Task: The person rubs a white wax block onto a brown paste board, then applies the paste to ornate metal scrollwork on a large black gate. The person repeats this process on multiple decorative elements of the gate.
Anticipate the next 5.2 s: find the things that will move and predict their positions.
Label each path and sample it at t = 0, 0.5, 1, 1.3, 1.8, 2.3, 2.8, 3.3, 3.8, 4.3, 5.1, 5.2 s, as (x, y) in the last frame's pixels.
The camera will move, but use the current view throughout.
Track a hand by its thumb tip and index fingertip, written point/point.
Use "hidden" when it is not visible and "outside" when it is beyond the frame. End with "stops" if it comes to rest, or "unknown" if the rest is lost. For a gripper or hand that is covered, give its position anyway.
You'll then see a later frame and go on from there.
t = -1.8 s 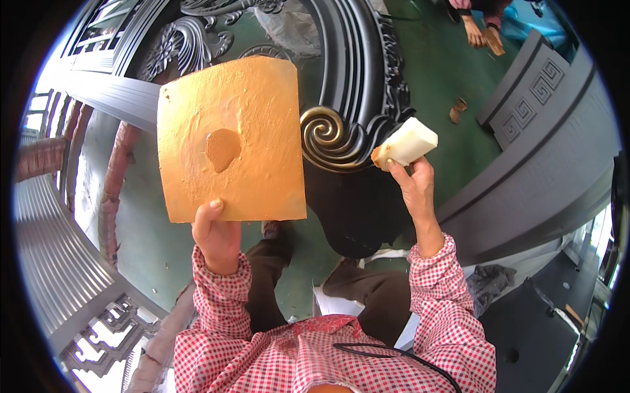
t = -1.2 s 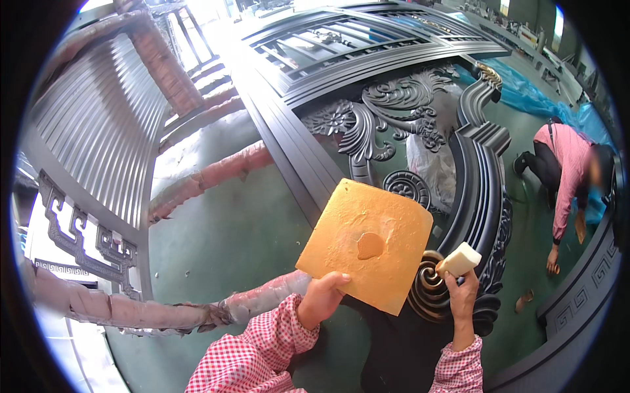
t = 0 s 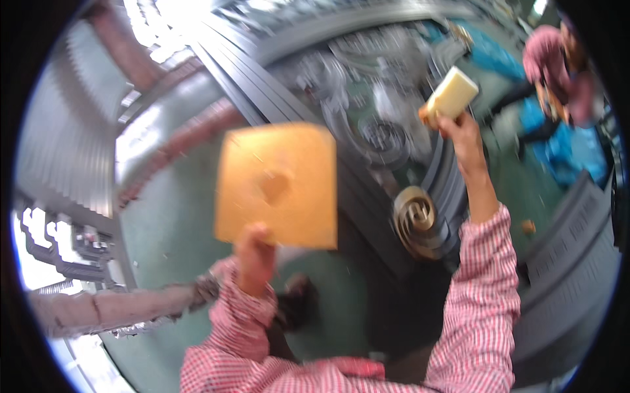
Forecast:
orange-gold paste board: (277, 185) (289, 208) (311, 198) (313, 202) (315, 203) (314, 202) (353, 228) (350, 228) (327, 208) (321, 209) stops
white sponge-like wax block: (450, 97) (440, 185) (423, 187) (413, 185) (394, 220) (395, 228) (416, 196) (384, 215) (434, 184) (413, 191) (411, 200) (411, 205)
left hand: (262, 226)/(263, 218) (255, 244)/(266, 219) (275, 225)/(288, 206) (277, 226)/(289, 208) (276, 227)/(290, 209) (278, 228)/(291, 210) (332, 253)/(343, 235) (331, 253)/(342, 237) (295, 234)/(303, 214) (287, 233)/(298, 214) (283, 235)/(295, 217) unknown
right hand: (441, 115)/(435, 109) (430, 202)/(435, 193) (416, 203)/(430, 199) (412, 203)/(426, 199) (407, 232)/(416, 226) (410, 238)/(417, 230) (395, 224)/(402, 209) (394, 234)/(401, 222) (426, 202)/(433, 197) (416, 206)/(425, 202) (419, 203)/(424, 195) (424, 206)/(427, 199)

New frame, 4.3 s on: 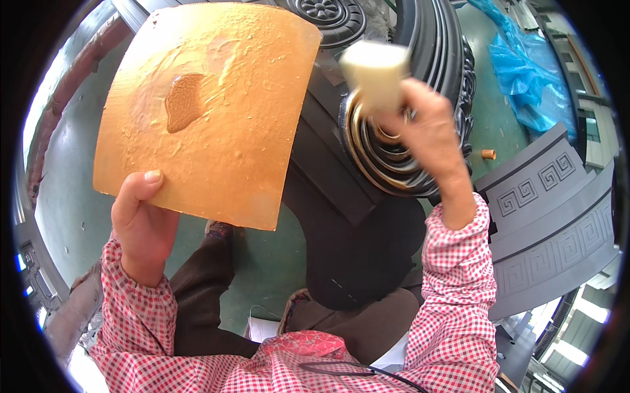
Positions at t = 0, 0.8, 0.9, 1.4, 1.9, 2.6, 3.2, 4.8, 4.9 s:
white sponge-like wax block: (375, 75) (370, 88) (369, 97) (379, 81) (395, 67) (385, 115) (389, 89) (387, 98) (387, 98)
right hand: (382, 99)/(395, 95) (384, 96)/(395, 83) (391, 101)/(398, 90) (395, 97)/(401, 80) (397, 83)/(409, 73) (404, 130)/(415, 123) (394, 122)/(410, 110) (412, 112)/(418, 104) (411, 114)/(417, 107)

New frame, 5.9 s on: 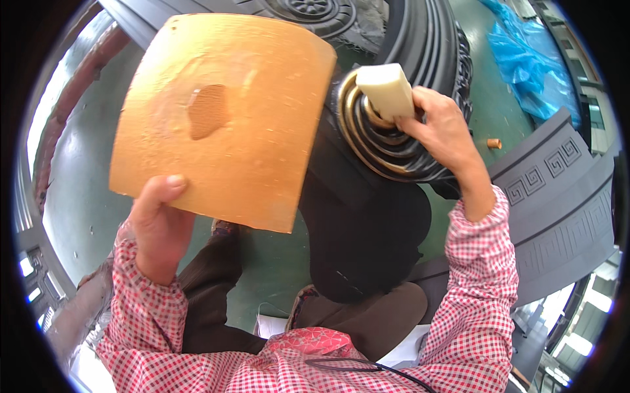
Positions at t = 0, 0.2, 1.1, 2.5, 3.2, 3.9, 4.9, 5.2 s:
orange-gold paste board: (222, 118) (241, 129) (218, 115) (189, 106) (193, 103) stops
white sponge-like wax block: (386, 91) (441, 62) (425, 57) (359, 55) (348, 77) (413, 112) (463, 94) (437, 100)
left hand: (166, 180)/(185, 139) (198, 190)/(215, 147) (170, 174)/(190, 131) (134, 171)/(155, 131) (135, 168)/(157, 125) (137, 173)/(157, 131) (134, 172)/(153, 131) unknown
right hand: (398, 113)/(405, 103) (399, 100)/(404, 82) (395, 90)/(400, 71) (358, 88)/(372, 77) (363, 110)/(373, 93) (401, 140)/(417, 131) (441, 121)/(445, 107) (430, 125)/(439, 118)

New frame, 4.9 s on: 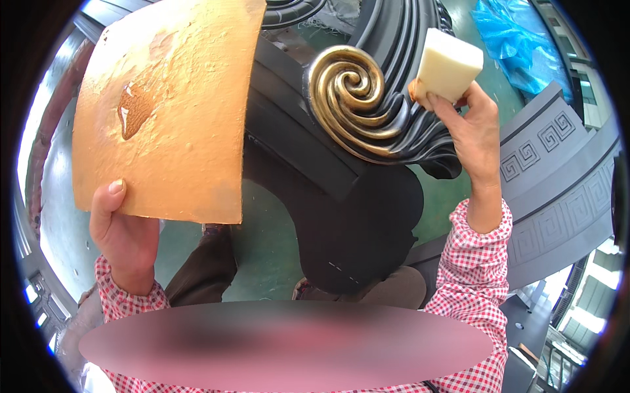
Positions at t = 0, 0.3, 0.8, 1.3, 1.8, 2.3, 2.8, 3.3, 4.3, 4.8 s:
white sponge-like wax block: (446, 68) (419, 77) (408, 72) (394, 89) (386, 99) (358, 92) (350, 122) (375, 83) (351, 40) (318, 123)
right hand: (424, 98)/(427, 83) (413, 104)/(423, 96) (414, 100)/(428, 98) (410, 113)/(421, 108) (400, 122)/(411, 115) (370, 116)/(388, 105) (380, 109)/(381, 96) (372, 95)/(383, 82) (363, 68)/(377, 57) (349, 134)/(360, 123)

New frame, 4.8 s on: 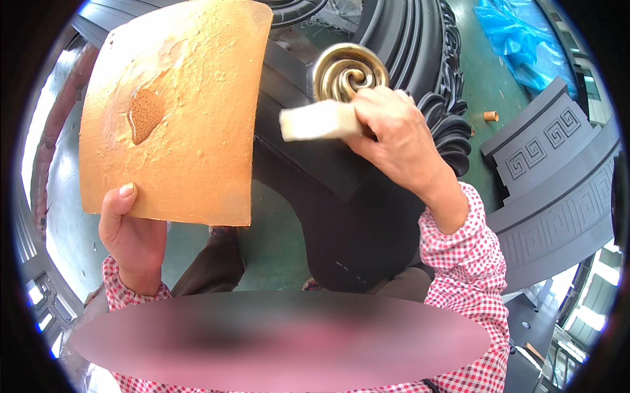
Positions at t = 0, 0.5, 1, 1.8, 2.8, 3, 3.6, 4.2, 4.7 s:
orange-gold paste board: (171, 114) (185, 112) (248, 141) (192, 114) (180, 113) (175, 113) (178, 108) (172, 110) (178, 107)
white sponge-like wax block: (321, 122) (327, 125) (377, 77) (396, 108) (362, 73) (353, 121) (375, 118) (459, 100) (405, 104)
left hand: (122, 188)/(139, 145) (136, 188)/(150, 143) (223, 210)/(233, 165) (142, 184)/(160, 140) (124, 184)/(143, 137) (122, 182)/(139, 138) (122, 182)/(141, 140) (123, 184)/(138, 143) (126, 179)/(142, 140)
right hand: (352, 133)/(363, 121) (358, 142)/(369, 128) (339, 135)/(337, 102) (383, 132)/(387, 109) (363, 109)/(367, 89) (377, 140)/(380, 115) (393, 145)/(411, 137) (442, 125)/(452, 118) (414, 130)/(430, 130)

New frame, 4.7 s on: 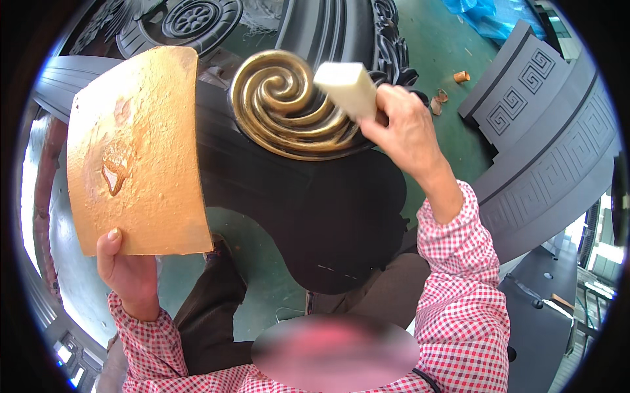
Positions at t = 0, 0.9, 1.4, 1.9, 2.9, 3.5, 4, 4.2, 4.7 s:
orange-gold paste board: (136, 157) (136, 155) (136, 154) (138, 157) (137, 162) (106, 154) (120, 76) (130, 59) (141, 56)
white sponge-like wax block: (348, 90) (358, 64) (359, 58) (362, 54) (323, 71) (329, 74) (299, 103) (277, 131) (269, 115)
right hand: (364, 115)/(382, 110) (376, 89)/(385, 78) (361, 85)/(378, 83) (352, 86)/(354, 71) (335, 100)/(358, 95) (335, 110)/(354, 102) (325, 127)/(338, 120) (318, 137)/(330, 131) (305, 135)/(321, 129)

